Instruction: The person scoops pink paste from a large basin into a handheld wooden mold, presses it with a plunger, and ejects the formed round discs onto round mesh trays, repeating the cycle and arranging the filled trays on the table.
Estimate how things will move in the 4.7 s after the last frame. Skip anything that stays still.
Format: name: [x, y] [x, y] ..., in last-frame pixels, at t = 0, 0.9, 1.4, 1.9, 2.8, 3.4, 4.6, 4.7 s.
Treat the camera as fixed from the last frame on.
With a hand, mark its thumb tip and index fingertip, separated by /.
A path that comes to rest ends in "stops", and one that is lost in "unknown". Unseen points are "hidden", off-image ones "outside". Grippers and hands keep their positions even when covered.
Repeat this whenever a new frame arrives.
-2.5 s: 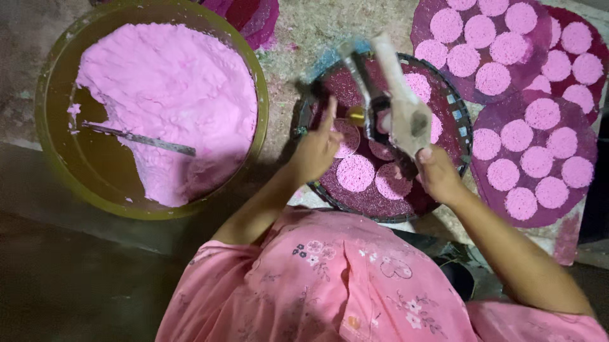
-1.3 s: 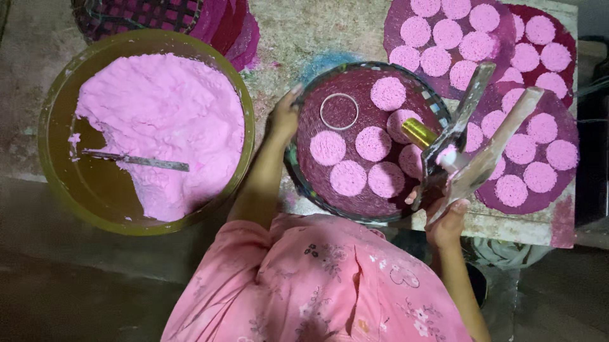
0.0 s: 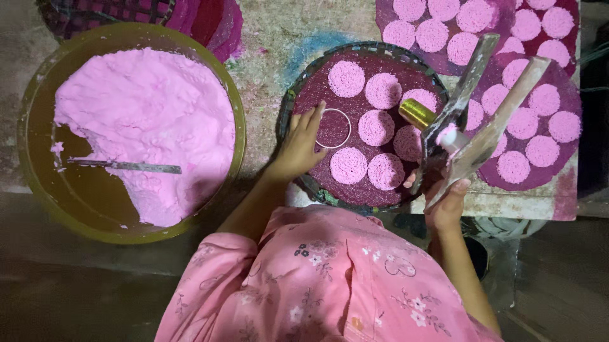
wooden hand press with brass cylinder: [457, 141] [353, 109] [359, 103] [348, 111] [377, 96] [451, 129] [451, 136] [450, 135]
thin white ring mold: [331, 128] [336, 130] [336, 130] [336, 130] [336, 130] [336, 125] [312, 99] [310, 98]
left hand: [325, 151]/[320, 98] [259, 53]/[279, 63] [279, 51]/[292, 61] [265, 57]/[283, 66] [321, 123]/[325, 84] [335, 150]/[340, 96] [320, 120]/[306, 59] [319, 118]/[304, 59]
right hand: [468, 185]/[435, 157] [384, 118]/[397, 152] [380, 116]/[397, 127] [372, 118]/[393, 149] [409, 131]/[390, 129] [466, 168]/[435, 156] [464, 171]/[430, 164] [463, 171]/[430, 163]

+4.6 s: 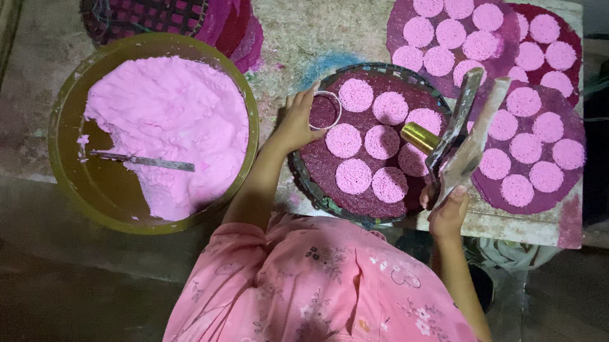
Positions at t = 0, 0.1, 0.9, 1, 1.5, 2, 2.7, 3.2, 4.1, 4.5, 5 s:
wooden hand press with brass cylinder: [455, 154] [454, 153] [269, 207] [258, 230] [224, 241] [153, 143] [125, 162] [108, 153] [136, 149] [174, 150] [168, 155]
flat metal spatula: [143, 161] [143, 161] [143, 161] [143, 161] [143, 161] [143, 161] [133, 118] [190, 167] [125, 136] [108, 183] [103, 172]
left hand: [328, 132]/[319, 74] [328, 130]/[317, 74] [327, 207]/[330, 194] [313, 239]/[323, 225] [194, 229]/[207, 219] [160, 179]/[168, 173] [147, 165]/[144, 161] [126, 156]/[117, 152] [157, 155]/[143, 148] [184, 154]/[178, 143] [190, 169]/[162, 142]
right hand: [466, 188]/[434, 180] [465, 188]/[434, 179] [325, 220]/[335, 185] [308, 224]/[311, 182] [263, 231]/[265, 222] [177, 122]/[156, 92] [132, 146]/[133, 134] [216, 155]/[214, 155] [220, 115]/[207, 109] [161, 156]/[158, 154] [154, 166]/[146, 155]

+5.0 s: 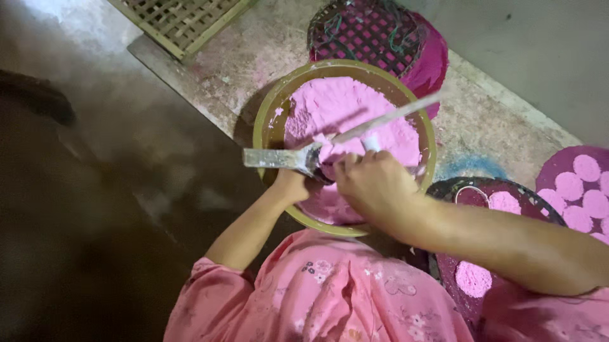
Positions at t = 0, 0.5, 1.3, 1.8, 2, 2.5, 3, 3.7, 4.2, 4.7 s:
wooden hand press with brass cylinder: [322, 156] [310, 143] [291, 110] [283, 94] [274, 87] [406, 193] [430, 250] outside outside outside
thin white ring mold: [472, 201] [472, 201] [472, 201] [472, 201] [472, 201] [472, 201] [472, 201] [472, 201] [472, 201] [449, 242]
round dark woven tray: [495, 249] [495, 249] [495, 249] [495, 249] [495, 249] [495, 249] [495, 249] [474, 250] [485, 248] [498, 244]
dark red round mesh with pink discs: [498, 255] [498, 255] [498, 255] [498, 255] [498, 255] [498, 255] [498, 255] [479, 252] [495, 249] [507, 246]
flat metal spatula: [343, 158] [338, 147] [338, 149] [348, 168] [325, 176] [317, 183] [310, 189] stops
left hand: [329, 177]/[327, 145] [311, 151]/[310, 118] [305, 120]/[287, 89] [293, 109]/[274, 85] [286, 120]/[285, 113] [383, 215]/[383, 195] [418, 274]/[424, 253] [424, 184]/[426, 168] [405, 236]/[405, 205] [423, 264]/[432, 212]
right hand: [349, 169]/[347, 157] [387, 159]/[374, 148] [355, 170]/[340, 147] [354, 184]/[337, 161] [350, 173]/[341, 146] [492, 206]/[515, 154] [451, 280]/[483, 246] outside [573, 302]/outside [562, 312]/[594, 311]

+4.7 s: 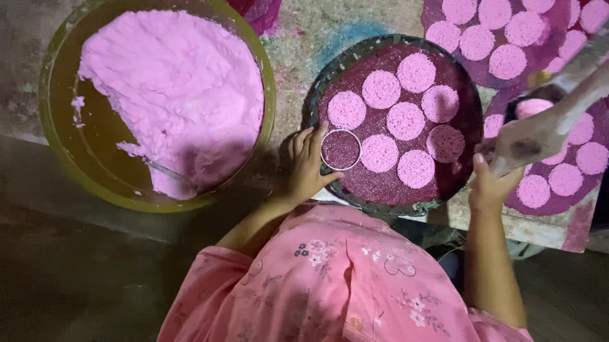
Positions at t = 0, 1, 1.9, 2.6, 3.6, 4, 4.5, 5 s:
wooden hand press with brass cylinder: [533, 131] [388, 174] [364, 136] [356, 137] [420, 133] [465, 144] [474, 119] outside
thin white ring mold: [340, 149] [339, 152] [339, 152] [339, 152] [339, 152] [342, 149] [332, 147] [283, 173]
left hand: [343, 174]/[323, 122] [288, 98]/[347, 71] [282, 90]/[291, 87] [280, 77]/[294, 78] [343, 154]/[323, 104] [354, 172]/[330, 119] [344, 175]/[314, 126] [299, 188]/[271, 148]
right hand: [478, 154]/[507, 138] [448, 186]/[407, 195] [399, 144]/[419, 184] [390, 146]/[393, 172] [449, 181]/[412, 157] [475, 195]/[445, 162] [478, 168]/[447, 141] [288, 22]/[319, 10]

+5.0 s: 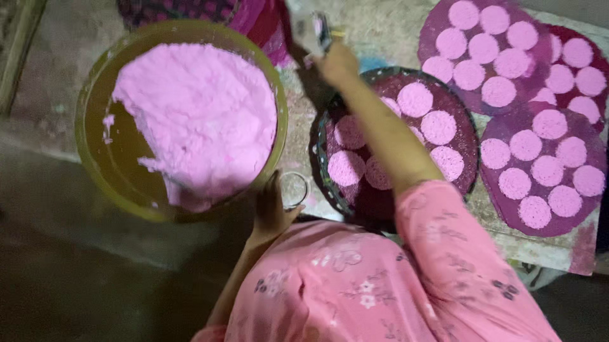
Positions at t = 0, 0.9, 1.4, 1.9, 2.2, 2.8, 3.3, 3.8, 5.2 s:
wooden hand press with brass cylinder: [314, 33] [293, 53] [293, 53] [293, 53] [293, 53] [293, 53] [293, 53] [293, 49] [463, 148]
dark red round mesh with pink discs: [400, 147] [394, 150] [392, 149] [389, 147] [405, 153] [541, 207] [538, 208] [535, 204] [535, 204]
left hand: [306, 205]/[280, 166] [331, 115]/[328, 104] [330, 109]/[323, 100] [329, 106]/[328, 100] [358, 96]/[365, 93] [537, 139]/[548, 142] [438, 119]/[432, 134] [252, 123]/[252, 113] outside
right hand: [299, 53]/[327, 44] [454, 184]/[466, 173] [456, 167]/[464, 168] [454, 164]/[462, 158] [473, 171]/[478, 160] [608, 255]/outside [517, 171]/[529, 164] [295, 58]/[309, 17] [416, 188]/[433, 176]

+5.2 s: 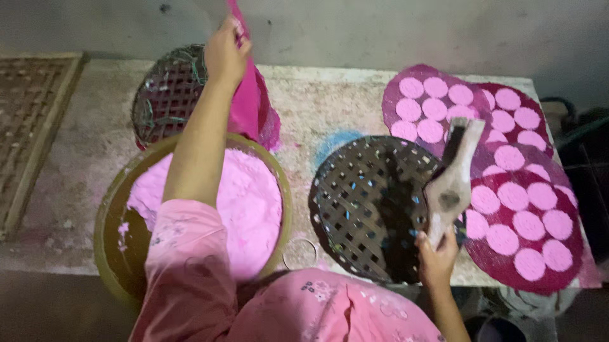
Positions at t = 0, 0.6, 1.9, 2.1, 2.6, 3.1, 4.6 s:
wooden hand press with brass cylinder: [449, 188] [503, 201] [478, 195] [473, 192] [386, 211] [360, 204] [377, 186]
thin white ring mold: [300, 255] hidden [304, 239] [349, 220] [354, 218] stops
magenta round mesh sheet: [245, 85] [384, 164] [394, 197] stops
left hand: [248, 32]/[242, 24] [403, 191]/[403, 179] [305, 260]/[302, 257] [344, 243]/[344, 240] [297, 165]/[338, 163] [279, 175]/[307, 180] [311, 162]/[337, 162]
right hand: [419, 232]/[430, 218] [466, 244]/[478, 226] [465, 238]/[458, 211] [466, 236]/[452, 210] [421, 213]/[419, 245] [387, 204]/[409, 230] [408, 193]/[415, 205]

